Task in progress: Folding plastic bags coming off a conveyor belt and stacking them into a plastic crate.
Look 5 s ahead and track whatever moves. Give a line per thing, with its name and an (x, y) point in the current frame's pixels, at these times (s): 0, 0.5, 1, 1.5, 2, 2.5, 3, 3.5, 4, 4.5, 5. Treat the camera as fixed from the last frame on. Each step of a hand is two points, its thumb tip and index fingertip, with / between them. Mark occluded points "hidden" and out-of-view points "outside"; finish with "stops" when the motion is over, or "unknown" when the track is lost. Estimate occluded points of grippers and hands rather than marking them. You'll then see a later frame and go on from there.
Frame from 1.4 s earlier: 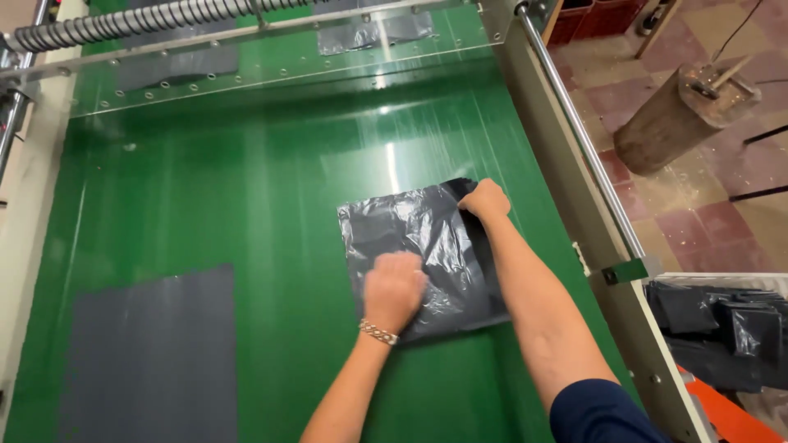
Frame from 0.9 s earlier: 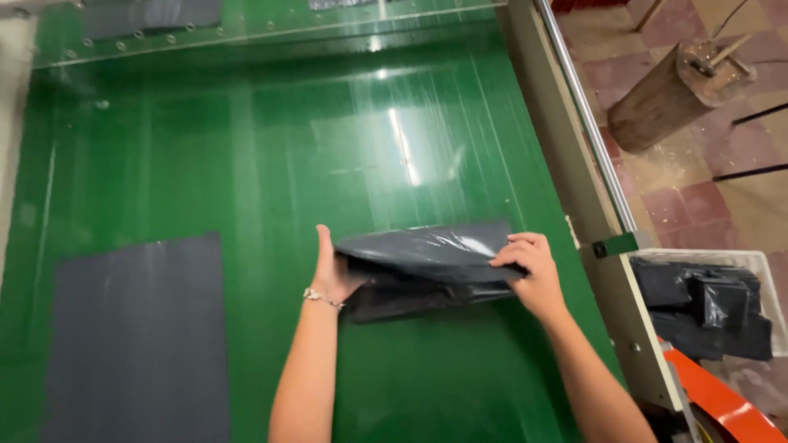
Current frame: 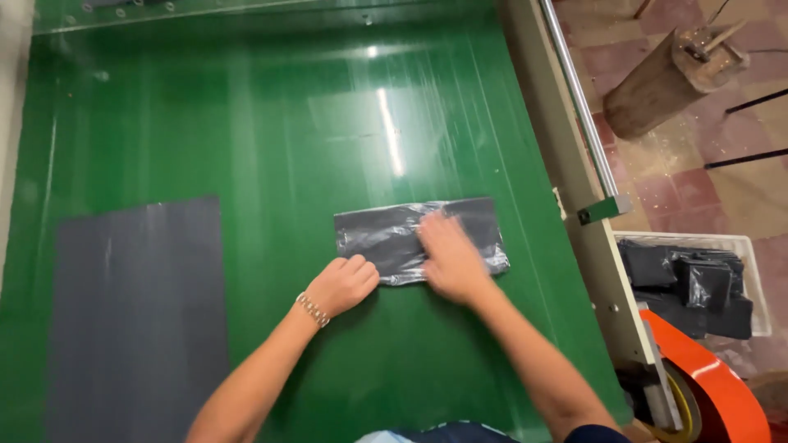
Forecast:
black plastic bag: (419, 241) (444, 282) (446, 279) (446, 279) (446, 279) (446, 279) (446, 279) (446, 279) (446, 279) (446, 279) hidden
black plastic bag: (138, 330) (138, 330) (138, 330) (121, 384) (150, 288) (172, 278) (119, 317) (128, 325) (181, 340) (207, 337) (442, 288)
left hand: (373, 280)/(367, 282) (413, 269)/(415, 267) (321, 414)/(309, 378) outside (43, 265)/(36, 262) (100, 251)/(88, 239) outside/(64, 280) (76, 368)/(73, 373) (123, 305)/(171, 332) (162, 332)/(158, 326) (417, 263)/(406, 254)
right hand: (424, 261)/(419, 226) (463, 298)/(451, 298) (389, 395)/(390, 369) outside (200, 231)/(206, 225) (207, 210)/(222, 190) (192, 333)/(173, 328) (190, 356)/(167, 341) (201, 379)/(193, 387) (231, 349)/(245, 334) (458, 307)/(495, 289)

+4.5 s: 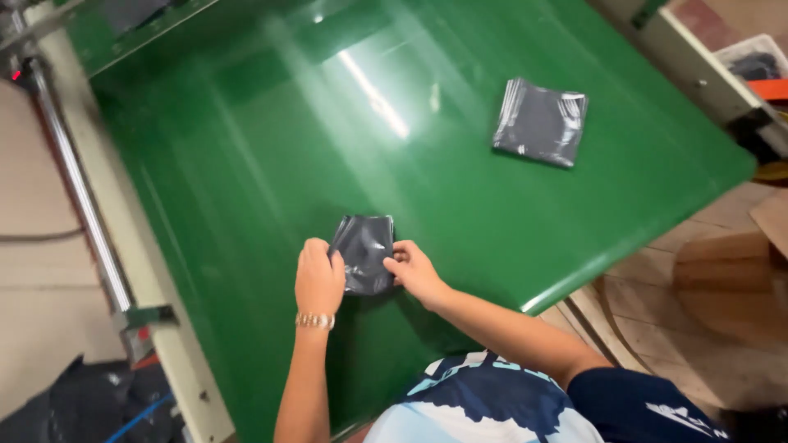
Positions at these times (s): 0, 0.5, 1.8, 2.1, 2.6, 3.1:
black plastic bag: (363, 255) (543, 126) outside outside outside outside
left hand: (334, 253)/(328, 251) (518, 113)/(503, 113) outside (775, 287)/(777, 277) (770, 300)/(768, 290) (659, 293)/(653, 291)
right hand: (385, 260)/(388, 249) (567, 138)/(593, 110) outside outside outside outside

